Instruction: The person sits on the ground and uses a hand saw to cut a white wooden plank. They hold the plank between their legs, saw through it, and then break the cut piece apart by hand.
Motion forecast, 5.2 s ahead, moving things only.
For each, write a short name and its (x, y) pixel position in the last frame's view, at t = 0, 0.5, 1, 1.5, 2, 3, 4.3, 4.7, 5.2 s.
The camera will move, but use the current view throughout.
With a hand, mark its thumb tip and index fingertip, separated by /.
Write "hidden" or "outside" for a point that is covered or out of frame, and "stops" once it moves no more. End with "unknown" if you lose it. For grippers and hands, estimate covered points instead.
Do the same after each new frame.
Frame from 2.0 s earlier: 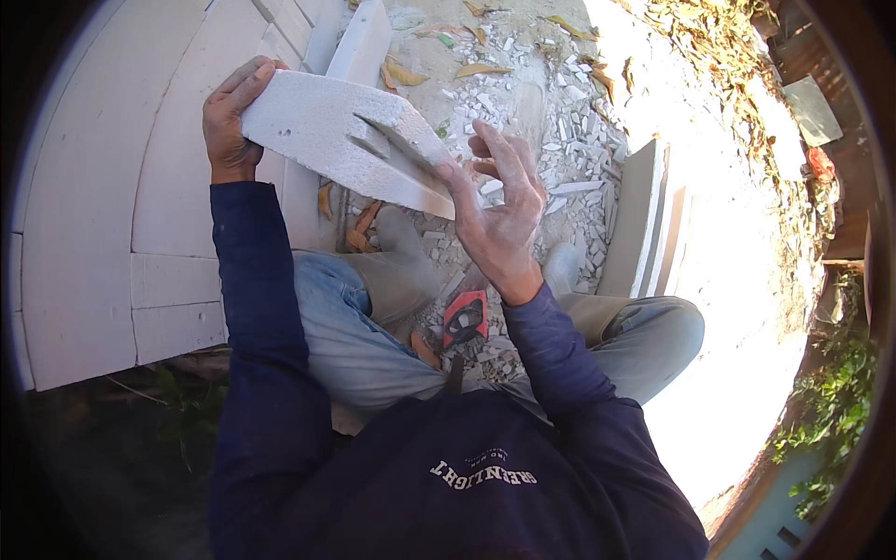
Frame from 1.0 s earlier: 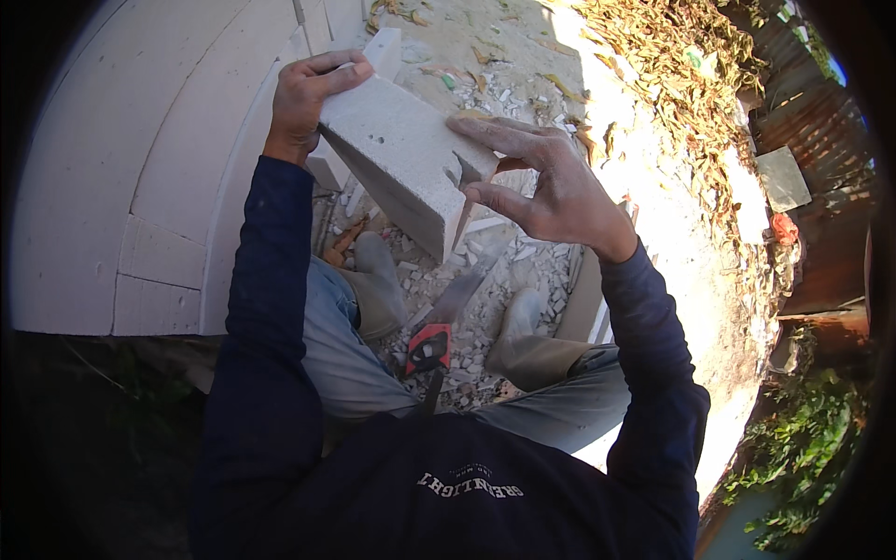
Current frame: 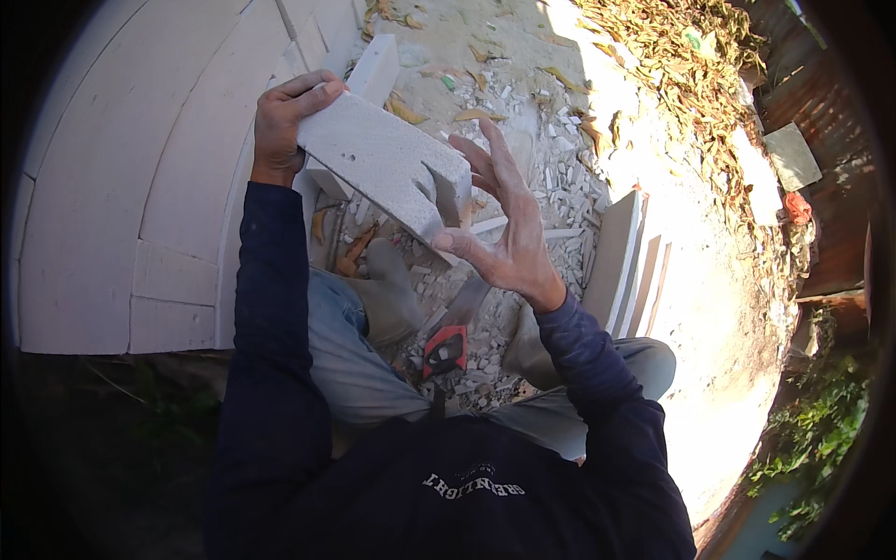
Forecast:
grooved white block: (389, 168) (417, 132) (415, 137) (535, 223) (493, 235) (483, 234) (485, 224) stops
red-handled hand saw: (462, 308) (462, 308) (462, 308) (462, 308) (462, 308) (462, 308) (512, 307) (529, 305) (535, 238)
left hand: (332, 88)/(340, 85) (312, 69)/(328, 68) (313, 162)/(327, 160) (379, 274)/(357, 250) (399, 320)/(427, 312) (412, 300)/(414, 306) (471, 294)/(452, 294) (462, 300)/(447, 292) (476, 301)/(468, 298)
right hand: (430, 234)/(480, 123) (431, 148)/(496, 90) (406, 183)/(424, 97) (496, 243)/(488, 202) (453, 277)/(475, 237) (464, 287)/(475, 264) (507, 317)/(520, 322) (521, 311)/(534, 321) (529, 267)/(539, 259)

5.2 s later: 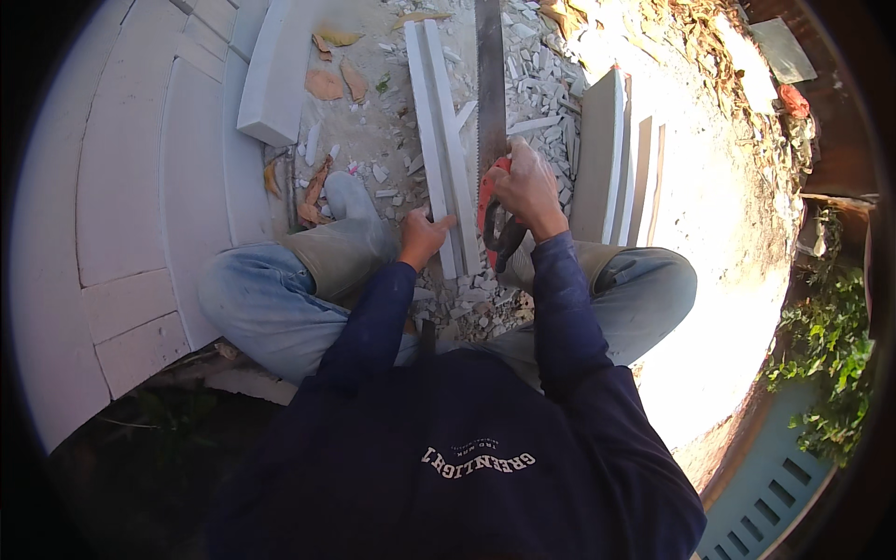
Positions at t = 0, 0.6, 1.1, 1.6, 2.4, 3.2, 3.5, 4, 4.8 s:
grooved white block: (440, 140) (440, 140) (440, 140) (440, 140) (440, 140) (440, 140) (440, 140) (444, 145) (440, 80)
red-handled hand saw: (491, 133) (402, 60) (396, 90) (378, 107) (351, 82) (320, 84) (373, 64) (527, 114) (530, 62)
left hand: (451, 216)/(442, 214) (451, 186)/(451, 169) (454, 197)/(452, 185) (451, 233)/(444, 220) (451, 232)/(447, 215) (452, 231)/(445, 217) (457, 218)/(436, 198) (427, 248)/(441, 259) (413, 162)/(434, 164)
right hand: (499, 169)/(509, 157) (441, 124)/(443, 116) (434, 158)/(456, 150) (433, 158)/(434, 150) (463, 137)/(471, 149) (440, 140)/(452, 152) (472, 138)/(478, 150) (514, 179)/(514, 186) (498, 184)/(509, 167)

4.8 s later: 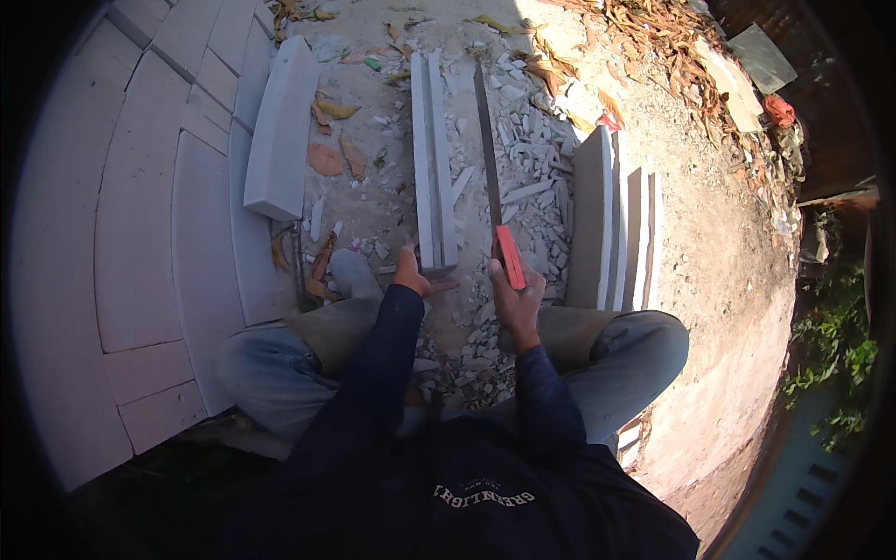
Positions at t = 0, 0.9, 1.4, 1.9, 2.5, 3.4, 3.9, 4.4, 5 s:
red-handled hand saw: (494, 196) (451, 237) (450, 239) (449, 243) (438, 245) (486, 255) (467, 264) stops
left hand: (413, 238)/(433, 238) (421, 259)/(420, 251) (424, 258)/(421, 251) (427, 255)/(423, 252) (424, 255)/(419, 250) (432, 330)/(439, 288) (341, 266)/(346, 216) (356, 281)/(353, 227) (365, 281)/(361, 227)
right hand: (492, 264)/(503, 244) (455, 307)/(463, 287) (445, 309)/(452, 296) (453, 307)/(453, 320) (444, 312)/(450, 302) (474, 303)/(494, 287) (447, 305)/(471, 286) (406, 178)/(457, 134) (417, 153)/(462, 116)

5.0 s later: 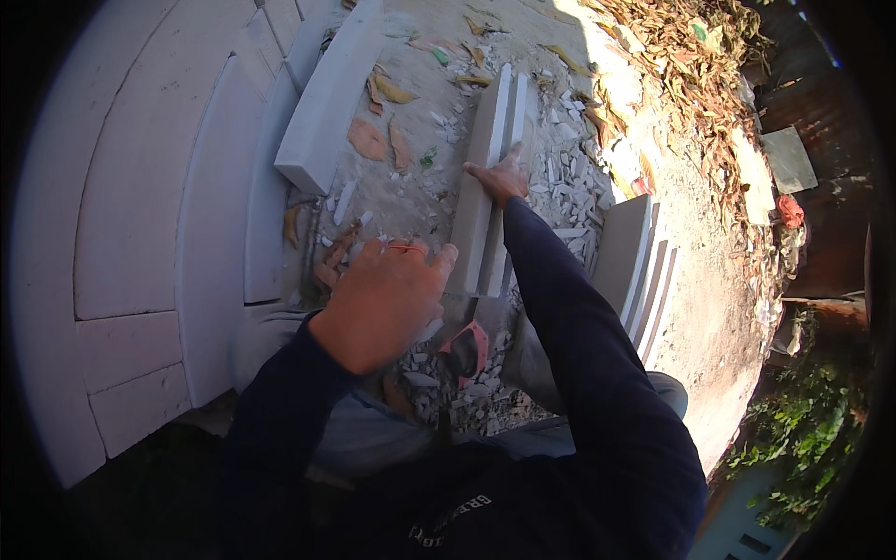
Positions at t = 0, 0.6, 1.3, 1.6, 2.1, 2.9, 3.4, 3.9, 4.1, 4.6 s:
grooved white block: (490, 179) (524, 208) (600, 237) (603, 234) (612, 239) stops
red-handled hand saw: (473, 319) (473, 319) (473, 319) (473, 319) (473, 319) (473, 319) (473, 319) (473, 319) (473, 319) (521, 324)
plain white block: (328, 101) (328, 101) (328, 101) (328, 101) (328, 89) (347, 98) (404, 187) (407, 193) (416, 187) (421, 166)
left hand: (432, 305)/(442, 246) (425, 286)/(432, 257) (434, 312)/(442, 261) (428, 291)/(426, 248) (321, 173)/(287, 144) (333, 164)/(297, 146) (426, 294)/(390, 276) (449, 304)/(393, 288) (449, 287)/(382, 269) (491, 264)/(445, 225)
right hand: (471, 169)/(524, 146) (540, 189)/(569, 174) (619, 230)/(626, 220) (612, 249)/(616, 233) (570, 359)/(565, 311) (588, 365)/(592, 316) (575, 349)/(576, 305) (509, 316)/(515, 302) (479, 331)/(492, 329) (476, 332)/(487, 336)

